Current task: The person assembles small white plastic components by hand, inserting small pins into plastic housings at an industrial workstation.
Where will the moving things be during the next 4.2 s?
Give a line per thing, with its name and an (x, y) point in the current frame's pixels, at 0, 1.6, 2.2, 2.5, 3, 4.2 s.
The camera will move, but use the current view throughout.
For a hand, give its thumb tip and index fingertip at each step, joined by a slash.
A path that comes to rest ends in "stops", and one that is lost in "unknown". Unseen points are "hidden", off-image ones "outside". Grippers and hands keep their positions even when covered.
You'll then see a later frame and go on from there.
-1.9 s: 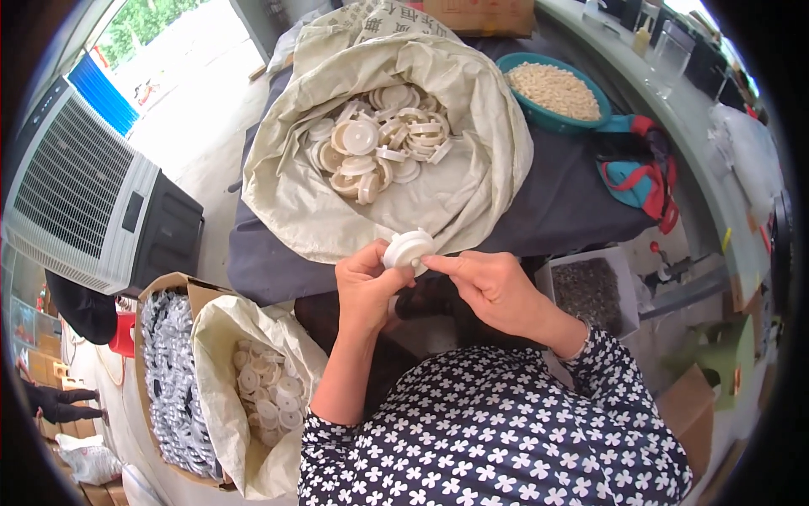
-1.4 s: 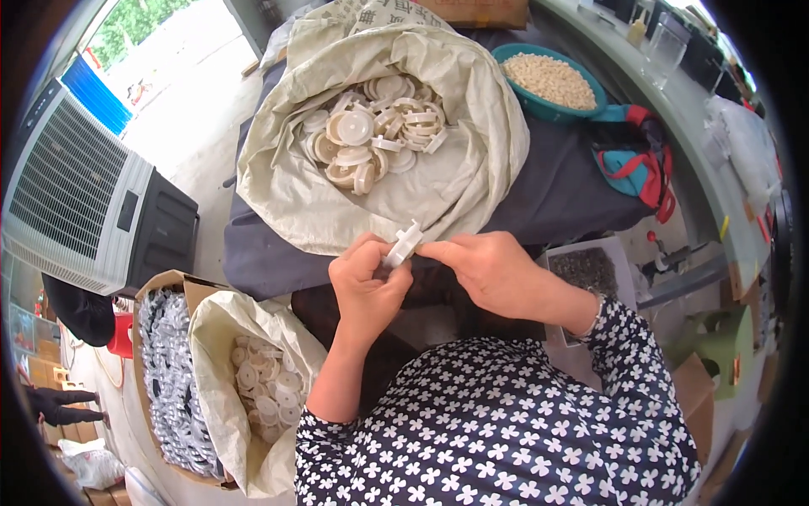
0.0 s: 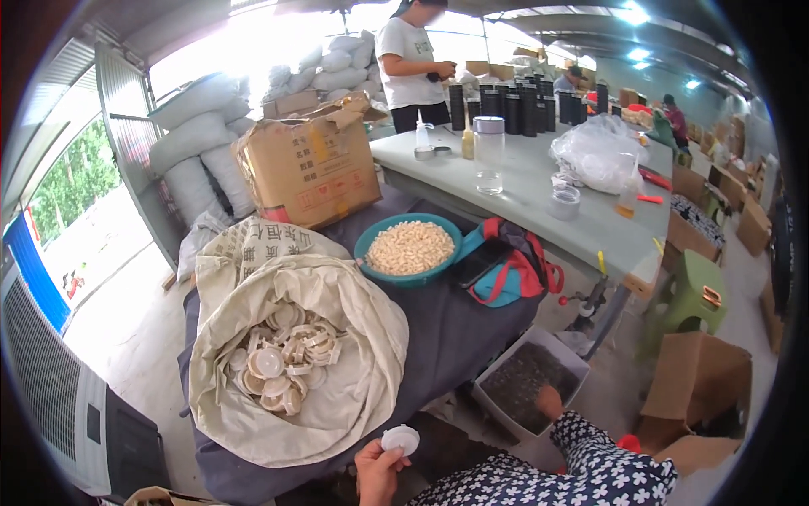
white round plastic housing: (401, 440) (393, 441) (389, 450) (383, 451) (403, 460) outside
left hand: (399, 450)/(398, 444) (380, 449)/(389, 439) (383, 449)/(384, 445) (375, 446)/(375, 432) (393, 443)/(400, 440) outside
right hand: (539, 397)/(540, 391) (401, 444)/(392, 438) (403, 447)/(399, 440) (408, 402)/(403, 399) (403, 440)/(396, 435) (366, 442)/(359, 441)

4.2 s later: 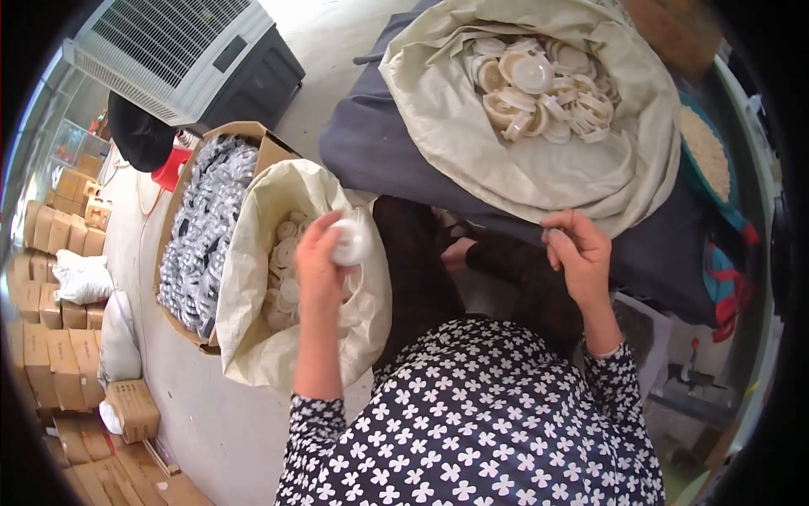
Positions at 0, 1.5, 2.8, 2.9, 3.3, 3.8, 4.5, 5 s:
left hand: (337, 231)/(342, 218) (478, 129)/(478, 109) (497, 137)/(484, 128) (500, 136)/(484, 129) (494, 141)/(478, 131) (488, 143)/(486, 128) (521, 152)/(524, 141) (483, 65)/(478, 57)
right hand: (547, 232)/(542, 225) (653, 234)/(658, 226) (631, 219)/(639, 208) (633, 219)/(642, 206) (632, 224)/(638, 215) (641, 220)/(645, 212) (636, 223)/(639, 216) (644, 221)/(646, 215)

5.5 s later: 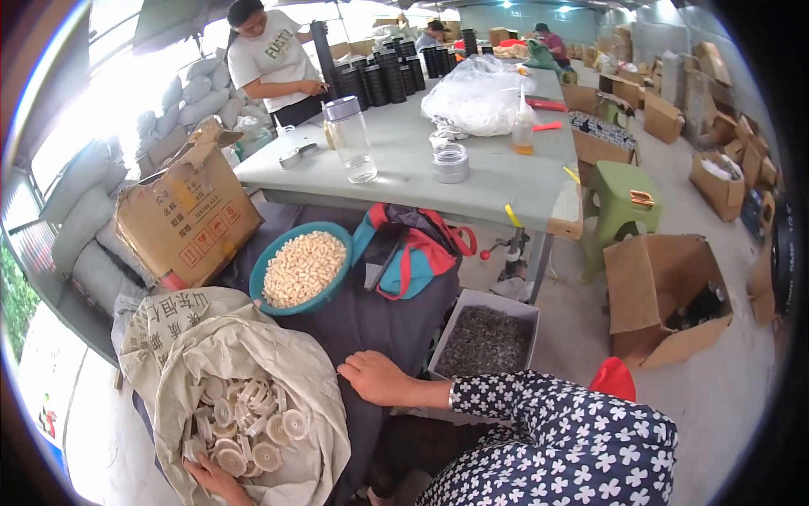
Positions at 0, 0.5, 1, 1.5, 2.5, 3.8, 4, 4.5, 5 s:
white round plastic housing: (193, 450) (229, 468) (286, 489) (317, 505) outside (327, 503) outside outside outside
left hand: (196, 455)/(183, 455) (217, 456)/(204, 455) (295, 499)/(285, 483) outside/(318, 498) outside outside/(321, 496) outside/(333, 502) outside outside
right hand: (352, 380)/(349, 374) (351, 382)/(349, 378) (352, 374)/(343, 372) (361, 493)/(328, 500) (347, 504)/(317, 504) (434, 374)/(429, 375) (352, 494)/(336, 493) (335, 497)/(331, 496) (317, 396)/(315, 396)

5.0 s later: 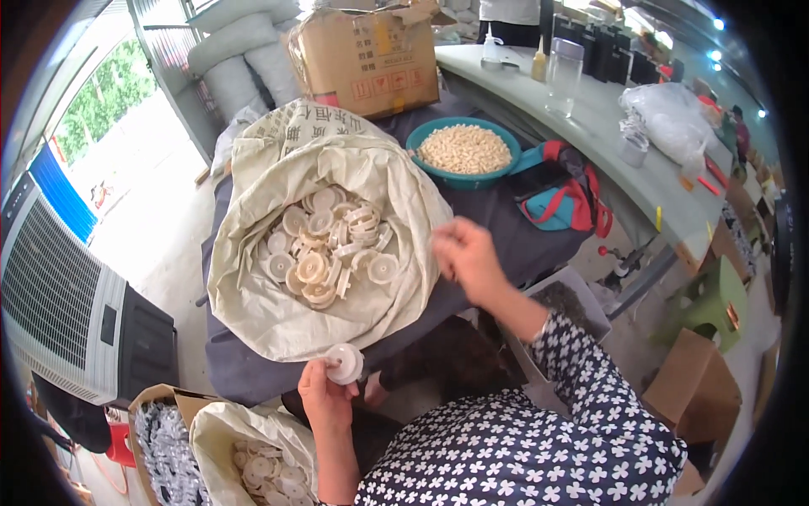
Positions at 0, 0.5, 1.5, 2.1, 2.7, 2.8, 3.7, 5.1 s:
white round plastic housing: (343, 363) (360, 366) hidden hidden hidden hidden hidden hidden
white round plastic housing: (383, 268) (383, 268) (383, 268) (384, 264) (354, 338) (353, 348) (351, 352) (400, 352)
left hand: (316, 361)/(334, 364) (330, 358)/(350, 362) (278, 372)/(270, 359) (386, 282)/(385, 273) (354, 347)/(357, 336) (356, 355)/(356, 342) (352, 360)/(353, 360) (379, 361)/(397, 346)
right hand: (436, 244)/(433, 243) (424, 191)/(421, 175) (500, 313)/(499, 311) (552, 309)/(550, 310) (411, 353)/(379, 338) (405, 358)/(372, 345) (407, 357)/(372, 353) (476, 322)/(472, 317)

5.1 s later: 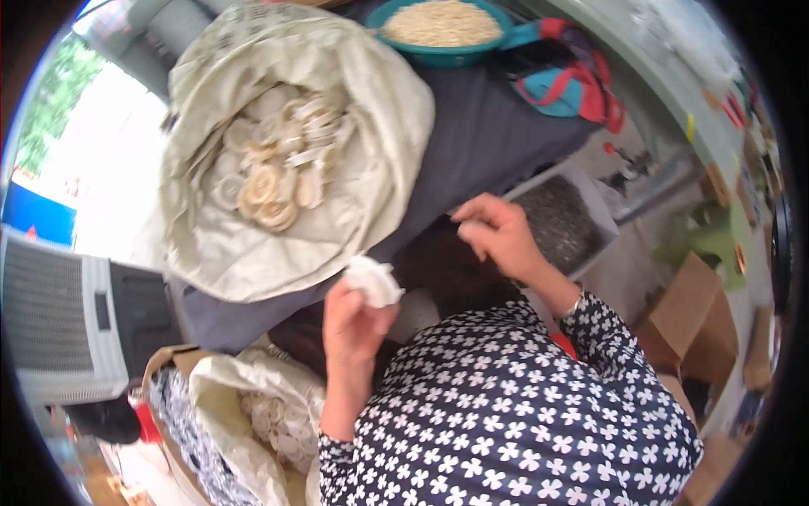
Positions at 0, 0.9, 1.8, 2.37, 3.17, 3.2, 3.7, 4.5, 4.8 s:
white round plastic housing: (373, 281) (353, 290) (275, 361) hidden hidden hidden hidden hidden hidden
left hand: (350, 295)/(372, 269) (338, 289)/(352, 291) (270, 360)/(266, 347) (234, 328)/(215, 314) (280, 198)/(271, 177) (279, 199)/(270, 179) (245, 196)/(238, 197) (304, 305)/(302, 284) (308, 309)/(308, 297)
right hand: (469, 228)/(462, 222) (377, 261)/(369, 250) (309, 311)/(300, 311) (431, 212)/(422, 213) (543, 179)/(542, 175) (538, 177)/(536, 174) (495, 173)/(483, 162) (356, 294)/(311, 290) (362, 301)/(320, 298)

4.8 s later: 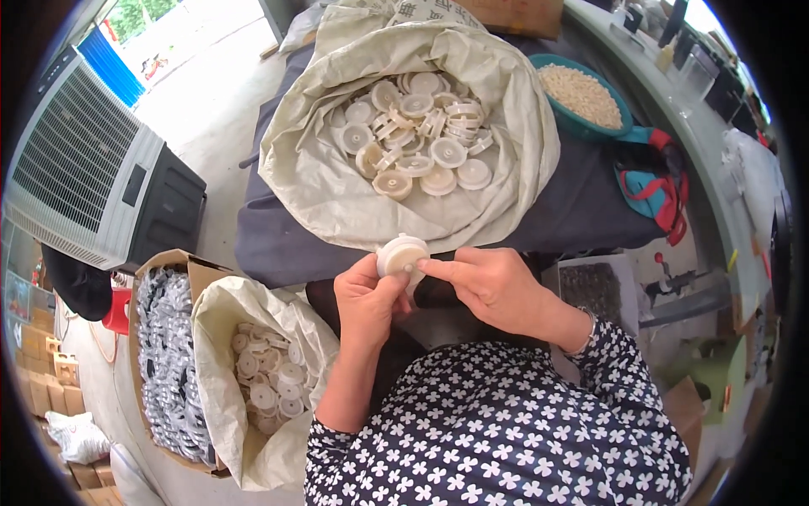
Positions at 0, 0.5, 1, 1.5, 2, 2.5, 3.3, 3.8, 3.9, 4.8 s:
white round plastic housing: (403, 258) (405, 259) (398, 251) (411, 243) (405, 247) (458, 274) (403, 267) (434, 255) (442, 252) (426, 256)
left hand: (403, 270)/(407, 260) (405, 272)/(408, 271) (402, 262)/(405, 255) (398, 253)/(410, 242) (395, 252)/(405, 241) (443, 280)/(462, 265) (386, 277)/(409, 259) (423, 256)/(437, 253) (430, 251)/(444, 250) (430, 259)/(433, 256)
right hand: (457, 284)/(429, 264) (461, 282)/(435, 262) (434, 270)/(417, 254) (486, 266)/(472, 243) (596, 322)/(597, 309) (472, 281)/(458, 255) (491, 233)/(487, 225) (487, 235)/(482, 225) (468, 254)/(463, 245) (449, 259)/(444, 253)

